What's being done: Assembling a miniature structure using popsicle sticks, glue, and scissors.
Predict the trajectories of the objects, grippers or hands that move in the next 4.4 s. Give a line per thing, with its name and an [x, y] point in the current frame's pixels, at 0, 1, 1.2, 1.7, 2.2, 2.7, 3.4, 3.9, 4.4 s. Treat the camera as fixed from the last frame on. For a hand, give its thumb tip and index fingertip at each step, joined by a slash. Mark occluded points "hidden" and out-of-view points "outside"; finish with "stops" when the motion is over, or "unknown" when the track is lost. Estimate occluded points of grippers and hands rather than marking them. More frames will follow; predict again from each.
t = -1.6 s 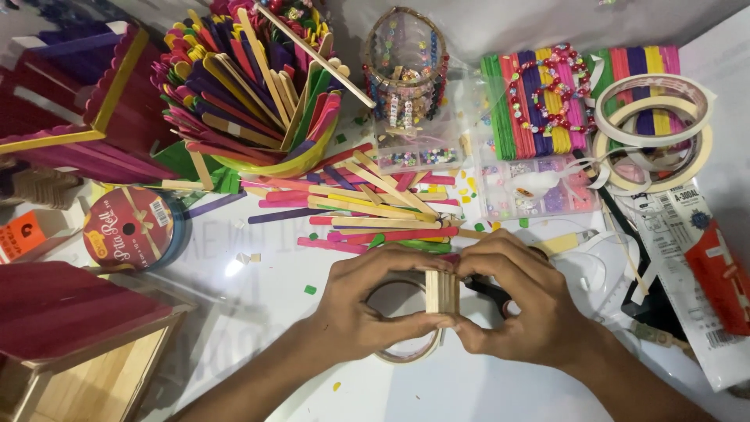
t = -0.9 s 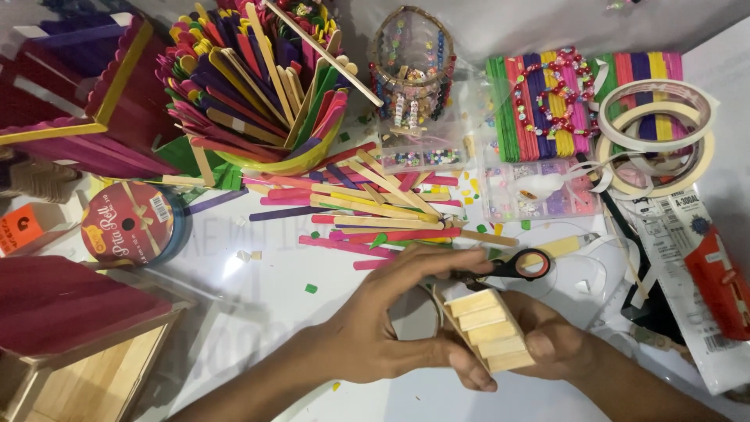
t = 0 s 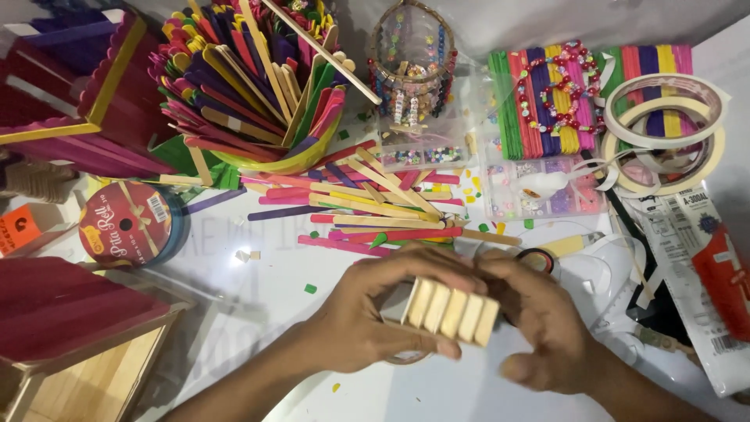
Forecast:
small wooden popsicle-stick staircase: [451, 312] [451, 299] [456, 309] [468, 316] [400, 241] [387, 242] [346, 239] [421, 292] [410, 304]
black-handled scissors: [527, 263] [527, 263] [527, 263] [527, 263] [527, 263] [479, 275] [509, 282] [484, 291] [466, 322]
left hand: [457, 357]/[470, 288] [466, 335]/[462, 273] [467, 342]/[463, 284] [471, 351]/[479, 286] [396, 256]/[412, 220] [380, 251]/[396, 208] [364, 261]/[327, 221] [417, 306]/[405, 333] [410, 300]/[400, 351]
right hand: [514, 357]/[462, 274] [467, 327]/[482, 279] [477, 335]/[488, 285] [482, 344]/[489, 286] [527, 308]/[519, 274] [522, 290]/[495, 261] [518, 363]/[517, 271] [490, 348]/[463, 317] [484, 397]/[456, 349]

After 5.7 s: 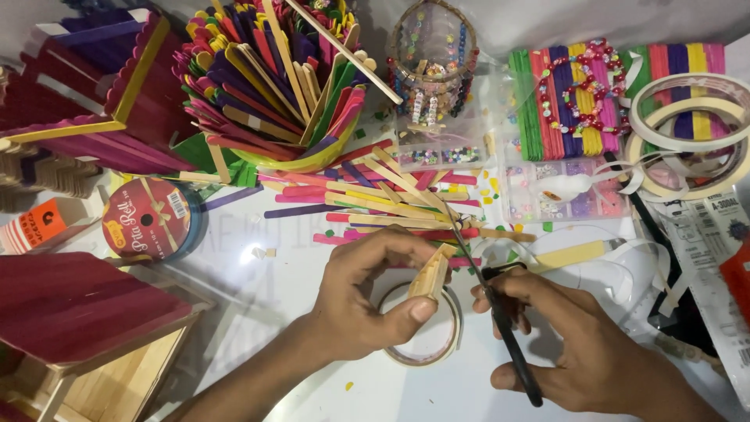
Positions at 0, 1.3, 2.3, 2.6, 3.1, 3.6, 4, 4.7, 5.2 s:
small wooden popsicle-stick staircase: [430, 279] [437, 271] [438, 266] [437, 266] [444, 275] [441, 270] [440, 271] [439, 273] [434, 263]
black-handled scissors: [492, 299] [482, 299] [478, 295] [476, 292] [484, 306] [478, 298] [477, 293] [513, 273] [511, 266]
left hand: [432, 300]/[434, 256] [442, 290]/[436, 255] [439, 285]/[436, 253] [439, 285]/[435, 253] [445, 295]/[441, 260] [446, 289]/[444, 260] [445, 291]/[441, 260] [439, 285]/[435, 243] [440, 280]/[428, 234]
right hand: [492, 381]/[493, 294] [487, 376]/[482, 301] [486, 371]/[482, 298] [483, 368]/[483, 295] [487, 375]/[481, 317] [484, 372]/[482, 306] [481, 370]/[480, 300] [497, 346]/[493, 277] [495, 334]/[496, 270]

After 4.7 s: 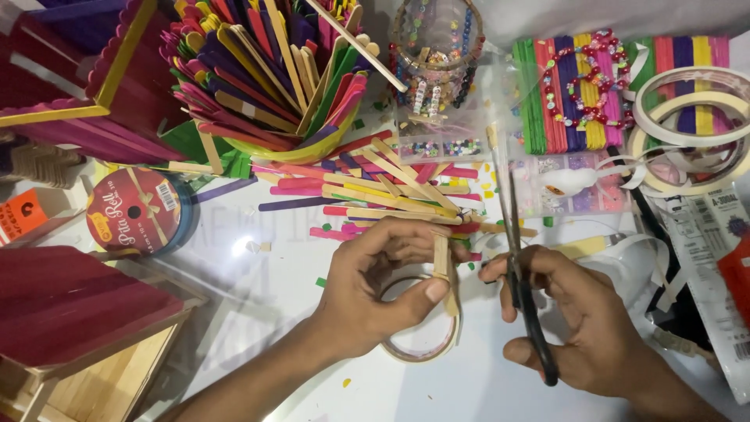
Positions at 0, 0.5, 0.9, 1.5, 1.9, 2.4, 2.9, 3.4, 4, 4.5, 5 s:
small wooden popsicle-stick staircase: [444, 270] [438, 260] [475, 270] [486, 288] [467, 284] [465, 304] [442, 266] [420, 254] [464, 318] [453, 294] [421, 271]
black-handled scissors: [519, 270] [517, 263] [555, 256] [568, 260] [554, 257] [558, 269] [506, 303] [540, 293] [541, 271] [558, 279] [503, 294]
left hand: [445, 282]/[439, 238] [445, 277]/[432, 229] [452, 296]/[438, 247] [470, 322]/[478, 262] [470, 303]/[463, 262] [469, 317]/[459, 290] [451, 299]/[452, 238] [436, 282]/[436, 263] [475, 342]/[468, 351] [462, 329]/[465, 268] [423, 308]/[432, 241]
right hand: [499, 342]/[495, 273] [497, 330]/[498, 266] [505, 318]/[527, 258] [508, 317]/[533, 264] [501, 310]/[523, 268] [499, 315]/[517, 275] [474, 340]/[506, 279] [507, 367]/[511, 296] [494, 321]/[512, 284] [500, 313]/[523, 274] [469, 361]/[495, 280]

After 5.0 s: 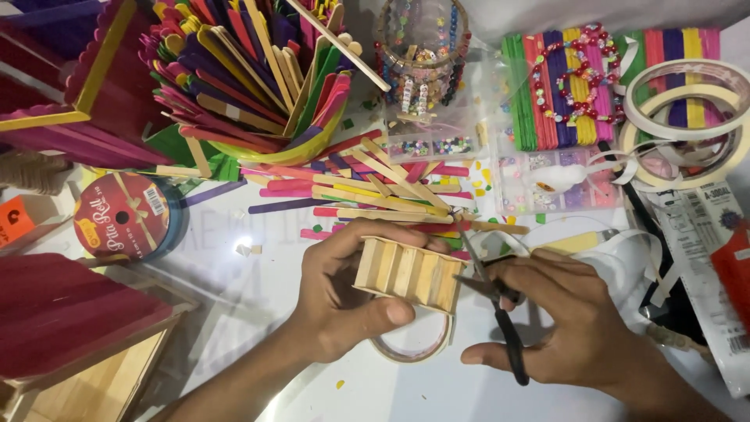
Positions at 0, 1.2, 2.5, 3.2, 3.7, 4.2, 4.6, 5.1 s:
small wooden popsicle-stick staircase: [408, 273] [417, 265] [426, 278] [394, 264] [451, 329] [483, 400] [483, 359] [472, 388]
black-handled scissors: [495, 293] [489, 301] [492, 298] [532, 266] [505, 268] stops
colorful open-front popsicle-stick house: [63, 338] [63, 338] [63, 338] [63, 338] [63, 338] [63, 338] [63, 338] [97, 345]
left hand: [409, 311]/[419, 242] [427, 286]/[421, 239] [435, 298]/[435, 252] [391, 280]/[407, 244] [454, 364]/[461, 307] outside unknown
right hand: [461, 361]/[487, 279] [477, 385]/[470, 311] [473, 388]/[490, 314] [510, 335]/[526, 274] [547, 319]/[533, 252] [518, 369]/[473, 330] [510, 351]/[492, 313] outside/[496, 367]

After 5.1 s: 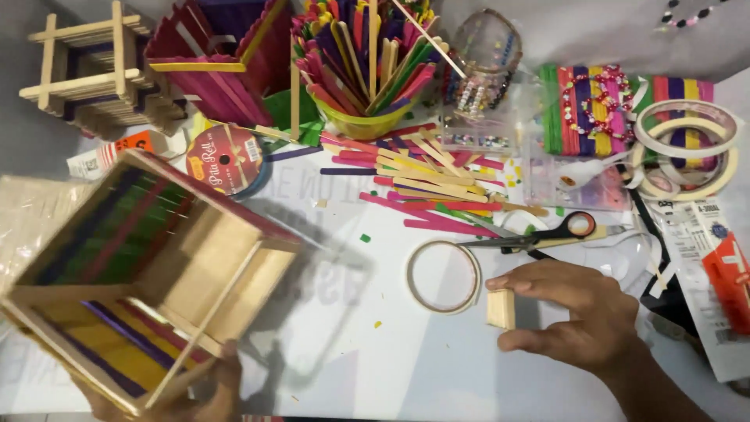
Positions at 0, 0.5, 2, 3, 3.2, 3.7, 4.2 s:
small wooden popsicle-stick staircase: [500, 307] [427, 304] [379, 277] [379, 269] [379, 273] [376, 276] [372, 275]
colorful open-front popsicle-stick house: [152, 279] [309, 218] [296, 203] [305, 200] stops
left hand: [226, 341]/[173, 360] [357, 324]/[226, 272] [321, 304]/[237, 264] [372, 296]/[358, 276] [373, 295]/[358, 276] [367, 298]/[360, 292] [359, 292]/[356, 286]
right hand: [498, 343]/[523, 286] [397, 329]/[440, 300] [378, 287]/[386, 255] [399, 278]/[397, 266] [398, 276]/[396, 261] [395, 276]/[395, 270] [389, 277]/[387, 261]

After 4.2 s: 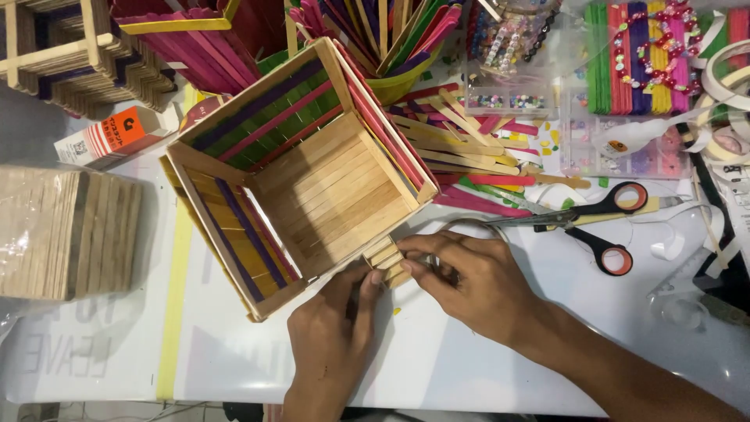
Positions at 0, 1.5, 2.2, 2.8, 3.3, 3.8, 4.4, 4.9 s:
small wooden popsicle-stick staircase: [388, 260] [385, 261] [429, 293] [538, 280] [483, 261] [495, 243] [484, 244] [483, 241]
black-handled scissors: [566, 218] [566, 218] [566, 218] [566, 218] [574, 218] [666, 260] [599, 269] [561, 282]
left hand: [374, 279]/[370, 271] [373, 278]/[366, 271] [413, 310]/[410, 290] [540, 265]/[499, 273] [504, 273]/[485, 259] [504, 247]/[507, 226] [488, 268]/[494, 225] [501, 270]/[498, 225]
right hand: [407, 263]/[404, 245] [416, 253]/[397, 237] [454, 294]/[443, 275] [612, 263]/[598, 218] [614, 262]/[589, 213] [660, 331]/[664, 246] [611, 351]/[587, 286] [586, 374]/[549, 289]

